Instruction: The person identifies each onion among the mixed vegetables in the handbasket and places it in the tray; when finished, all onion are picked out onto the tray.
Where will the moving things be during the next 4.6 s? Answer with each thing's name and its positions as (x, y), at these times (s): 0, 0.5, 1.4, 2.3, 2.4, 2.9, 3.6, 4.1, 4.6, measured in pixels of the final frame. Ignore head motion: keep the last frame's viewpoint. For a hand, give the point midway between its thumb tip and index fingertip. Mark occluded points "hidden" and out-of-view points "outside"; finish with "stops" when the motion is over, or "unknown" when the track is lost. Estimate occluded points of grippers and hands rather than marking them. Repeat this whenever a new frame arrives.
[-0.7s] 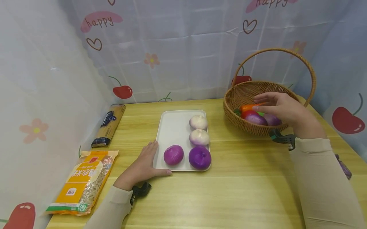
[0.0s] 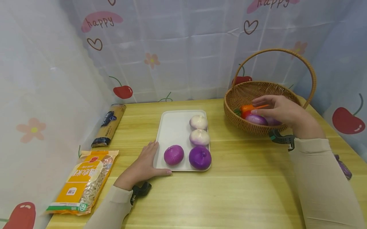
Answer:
right hand: (253, 108) (253, 109) (252, 114) (253, 119) (253, 119) (252, 118) (256, 113) (256, 110) (256, 107)

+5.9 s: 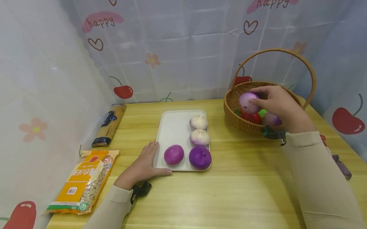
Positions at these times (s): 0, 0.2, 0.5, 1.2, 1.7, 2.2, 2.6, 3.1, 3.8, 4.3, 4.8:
purple and white onion: (249, 103) (246, 102) (240, 101) (222, 100) (201, 106) (187, 115) (180, 121) (178, 127) (178, 131) (177, 132) (176, 133)
right hand: (250, 96) (247, 95) (241, 94) (223, 94) (201, 101) (187, 110) (179, 117) (177, 124) (177, 127) stops

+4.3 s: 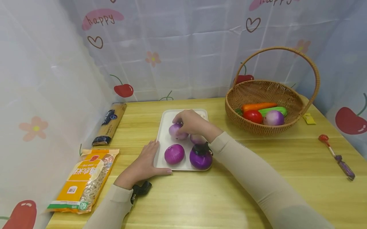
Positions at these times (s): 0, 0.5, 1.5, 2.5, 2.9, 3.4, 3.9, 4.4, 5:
right hand: (177, 128) (177, 128) (178, 128) (180, 119) (187, 112) (206, 101) (232, 97) (249, 95) (260, 96)

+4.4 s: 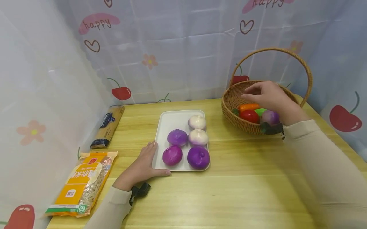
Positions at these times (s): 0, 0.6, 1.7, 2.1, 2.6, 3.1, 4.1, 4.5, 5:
right hand: (244, 95) (255, 96) (260, 104) (261, 106) (261, 106) (261, 107) (262, 109) (263, 110) (263, 114)

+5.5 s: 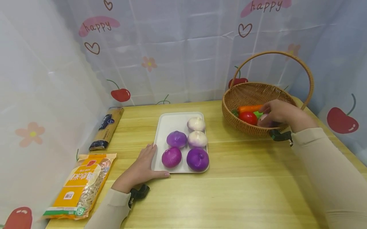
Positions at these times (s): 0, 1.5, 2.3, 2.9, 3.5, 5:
purple and white onion: (268, 121) (264, 117) (260, 113) (255, 110) (249, 107) (208, 101)
right hand: (261, 117) (261, 112) (257, 107) (252, 104) (246, 101) (206, 96)

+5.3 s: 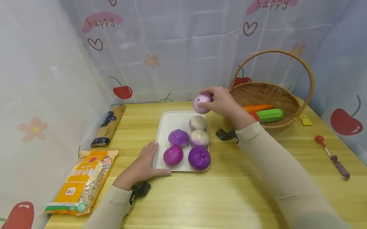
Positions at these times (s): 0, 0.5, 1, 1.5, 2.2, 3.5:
purple and white onion: (202, 104) (192, 109) (184, 114) (182, 118) (180, 122) (182, 124)
right hand: (201, 99) (190, 106) (183, 109) (180, 113) (177, 117) unknown

